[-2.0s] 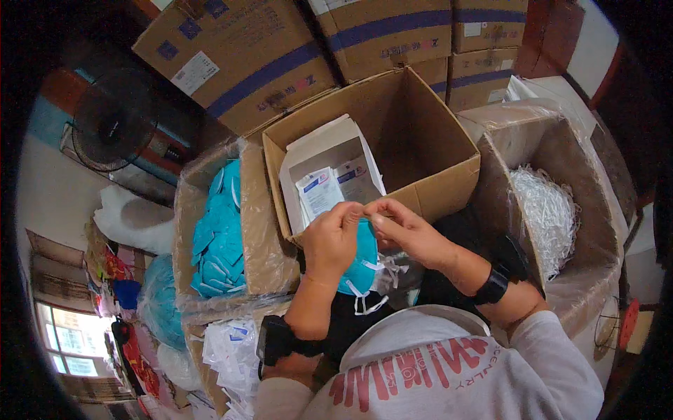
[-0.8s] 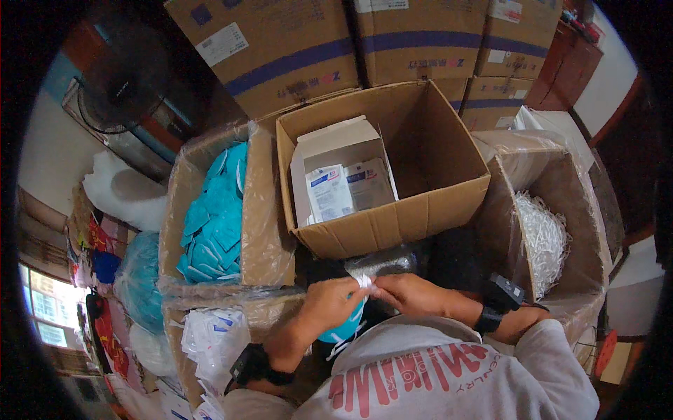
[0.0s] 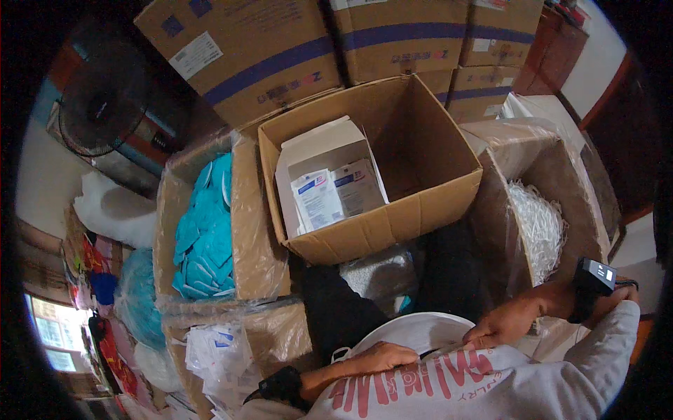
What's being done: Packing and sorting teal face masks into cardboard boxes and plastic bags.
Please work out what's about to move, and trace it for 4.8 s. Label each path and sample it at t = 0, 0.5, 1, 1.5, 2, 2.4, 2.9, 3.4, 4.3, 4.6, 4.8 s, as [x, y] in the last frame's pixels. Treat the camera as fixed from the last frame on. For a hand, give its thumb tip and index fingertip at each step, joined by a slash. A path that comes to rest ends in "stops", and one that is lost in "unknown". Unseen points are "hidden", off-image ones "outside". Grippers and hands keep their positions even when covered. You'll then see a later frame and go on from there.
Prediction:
bunch of teal face masks: [357, 357] [360, 341] [318, 275] [273, 264] [283, 269] [257, 264] [328, 329] [337, 368] [364, 357] [334, 327] [327, 319]
left hand: [406, 374]/[405, 368] [362, 301]/[368, 304] [271, 188]/[291, 212] [221, 194]/[235, 211] [234, 203]/[249, 213] [210, 212]/[226, 219] [358, 297]/[352, 266] [356, 363]/[360, 364] [390, 339]/[389, 334] [356, 294]/[346, 285] [334, 272]/[332, 275]
right hand: [469, 349]/[474, 355] [490, 278]/[491, 291] [353, 241]/[340, 264] [363, 285]/[348, 312] [331, 271]/[329, 298] [340, 315]/[341, 330] [361, 299]/[369, 294] [399, 349]/[403, 345] [492, 281]/[494, 289] [413, 267]/[406, 273] [401, 265]/[399, 271]

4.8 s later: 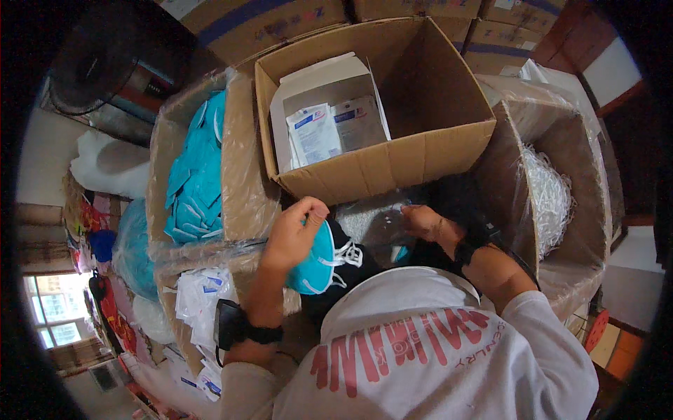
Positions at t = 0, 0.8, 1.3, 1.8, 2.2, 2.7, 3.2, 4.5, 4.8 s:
bunch of teal face masks: [314, 262] [329, 256] [259, 169] [287, 170] [295, 165] [177, 192] hidden hidden hidden
white and blue mask packets: [356, 123] [356, 123] [356, 123] [356, 123] [356, 123] [356, 123] [343, 120] [360, 148] [375, 192]
left hand: [325, 210]/[323, 213] [303, 184]/[316, 208] [213, 126]/[236, 139] [237, 137]/[267, 141] [271, 131]/[290, 122] [149, 213]/[164, 208] [275, 147]/[261, 129] [325, 132]/[331, 124] [355, 182]/[356, 159]
right hand: [401, 211]/[398, 218] [306, 225]/[306, 242] [282, 346]/[296, 334] [310, 208]/[315, 193] [265, 268]/[276, 256] [585, 151]/[584, 153] [357, 122]/[357, 119] [393, 151]/[385, 134] [395, 166]/[388, 138]

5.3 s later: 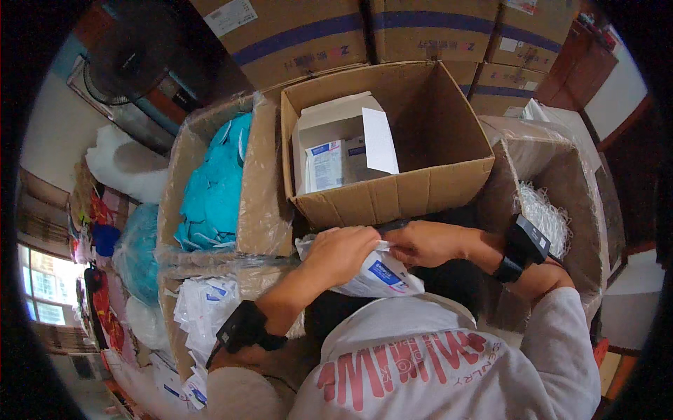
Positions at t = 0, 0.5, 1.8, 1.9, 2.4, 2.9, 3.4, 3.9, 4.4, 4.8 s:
white and blue mask packets: [373, 273] [383, 277] [330, 239] [329, 234] [320, 209] [310, 214] [314, 221] [318, 252] [302, 254] [185, 299]
teal face mask: hidden hidden [347, 230] [336, 198] [426, 222] [395, 245] [388, 246] [403, 267] [380, 217] [477, 171]
teal face mask: hidden hidden hidden hidden hidden hidden hidden hidden [322, 123] [429, 89]
left hand: [374, 246]/[374, 233] [384, 264]/[376, 254] [299, 210]/[303, 210] [290, 210]/[294, 207] [275, 217]/[281, 206] [283, 226]/[288, 217] [294, 236]/[298, 229] [293, 237]/[297, 229] [262, 234]/[265, 226] [177, 314]/[180, 313]
right hand: [394, 254]/[394, 249] [398, 255]/[406, 256] [354, 228]/[360, 215] [366, 201]/[369, 194] [400, 149]/[393, 165] [353, 204]/[341, 192] [338, 205]/[330, 194] [347, 252]/[346, 244] [364, 146]/[361, 150] [457, 119]/[451, 127]

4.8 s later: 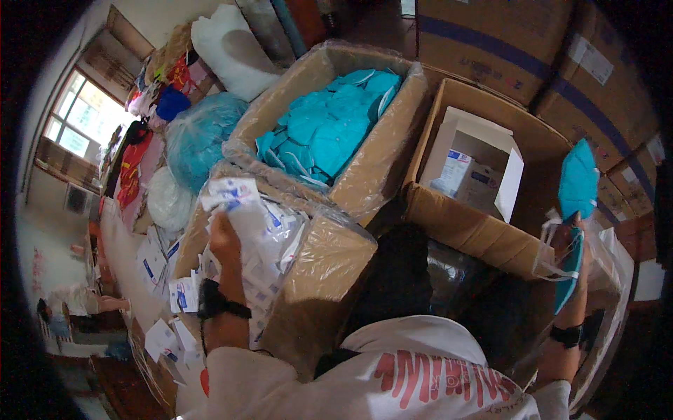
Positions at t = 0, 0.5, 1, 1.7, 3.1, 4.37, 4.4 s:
white and blue mask packets: [238, 208] [250, 241] hidden hidden hidden hidden hidden
teal face mask: [569, 268] [526, 280] [519, 317] [508, 288] [526, 231] [511, 272] [512, 270]
teal face mask: [578, 181] [531, 186] [489, 247] [498, 268] [513, 264] stops
left hand: [222, 218]/[224, 218] [293, 235]/[299, 232] [486, 244]/[490, 216] [488, 270]/[484, 249] [510, 232]/[506, 217] [507, 258]/[506, 220] [506, 260]/[506, 219]
right hand: [582, 219]/[573, 220] [540, 221]/[534, 223] [514, 270]/[511, 263] [535, 227]/[536, 216] [540, 247]/[523, 245] [527, 257]/[525, 241] [529, 256]/[526, 240]

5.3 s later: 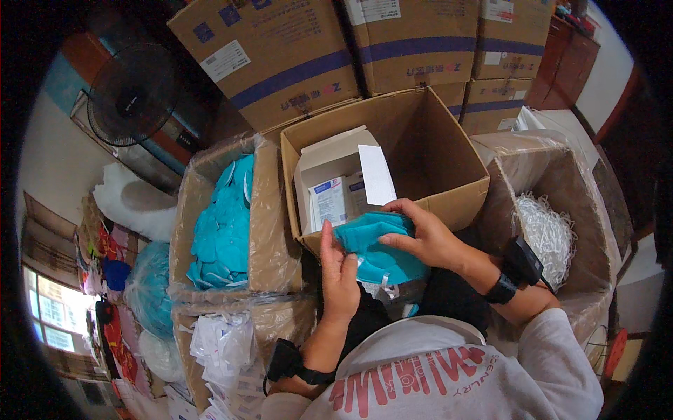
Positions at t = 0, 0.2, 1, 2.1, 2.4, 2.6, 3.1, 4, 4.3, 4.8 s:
teal face mask: [382, 253] [380, 250] [394, 265] [336, 342] [346, 327] [350, 358] [323, 323] [263, 229] [256, 228] [261, 232]
teal face mask: [374, 235] [376, 236] [392, 264] [336, 342] [346, 327] [350, 358] [330, 319] [288, 216] [276, 216] [282, 219]
left hand: [354, 255]/[328, 222] [354, 255]/[334, 222] [395, 228]/[391, 207] [378, 327]/[386, 314] [368, 295]/[374, 289] [383, 334]/[383, 339] [400, 362]/[397, 365] [242, 153]/[257, 158] [233, 169]/[247, 174] [235, 183]/[249, 183]
right hand: [384, 238]/[387, 214] [391, 240]/[393, 222] [386, 247]/[386, 236] [397, 256]/[396, 257] [378, 299]/[377, 303] [389, 337]/[393, 333] [474, 319]/[481, 325] [345, 260]/[330, 292] [352, 289]/[333, 299] [324, 289]/[331, 265]

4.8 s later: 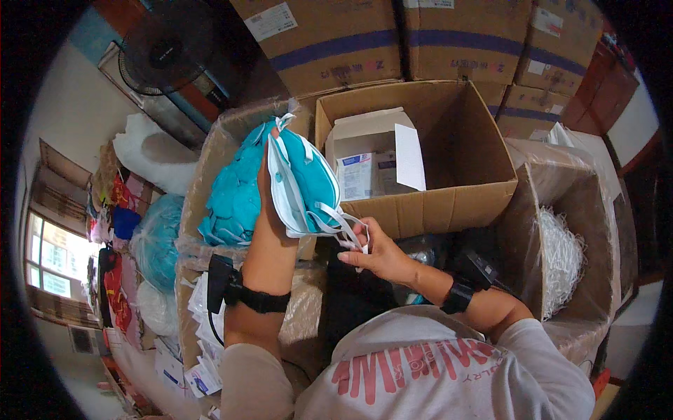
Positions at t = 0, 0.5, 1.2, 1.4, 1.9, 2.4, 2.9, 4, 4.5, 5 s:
teal face mask: [289, 189] [257, 195] [362, 280] [355, 320] [339, 319] [331, 317] [348, 296] [336, 229] [349, 229] [384, 236]
teal face mask: [312, 178] [262, 189] [369, 279] [357, 320] [339, 319] [331, 317] [351, 296] [338, 228] [351, 227] [384, 236]
left hand: [271, 135]/[286, 136] [228, 150]/[240, 149] [371, 246]/[376, 240] [387, 302]/[381, 299] [404, 339]/[398, 331] [403, 335]/[390, 330] [375, 265]/[365, 262] [327, 173]/[332, 187] [326, 166]/[344, 190] [370, 180]/[375, 193]
right hand: [342, 258]/[352, 235] [395, 236]/[397, 253] [377, 269]/[378, 263] [399, 309]/[404, 307] [466, 334]/[476, 342] [481, 335]/[493, 338] [455, 268]/[454, 276] [412, 249]/[410, 224] [389, 219]/[383, 236] [385, 174]/[379, 200]

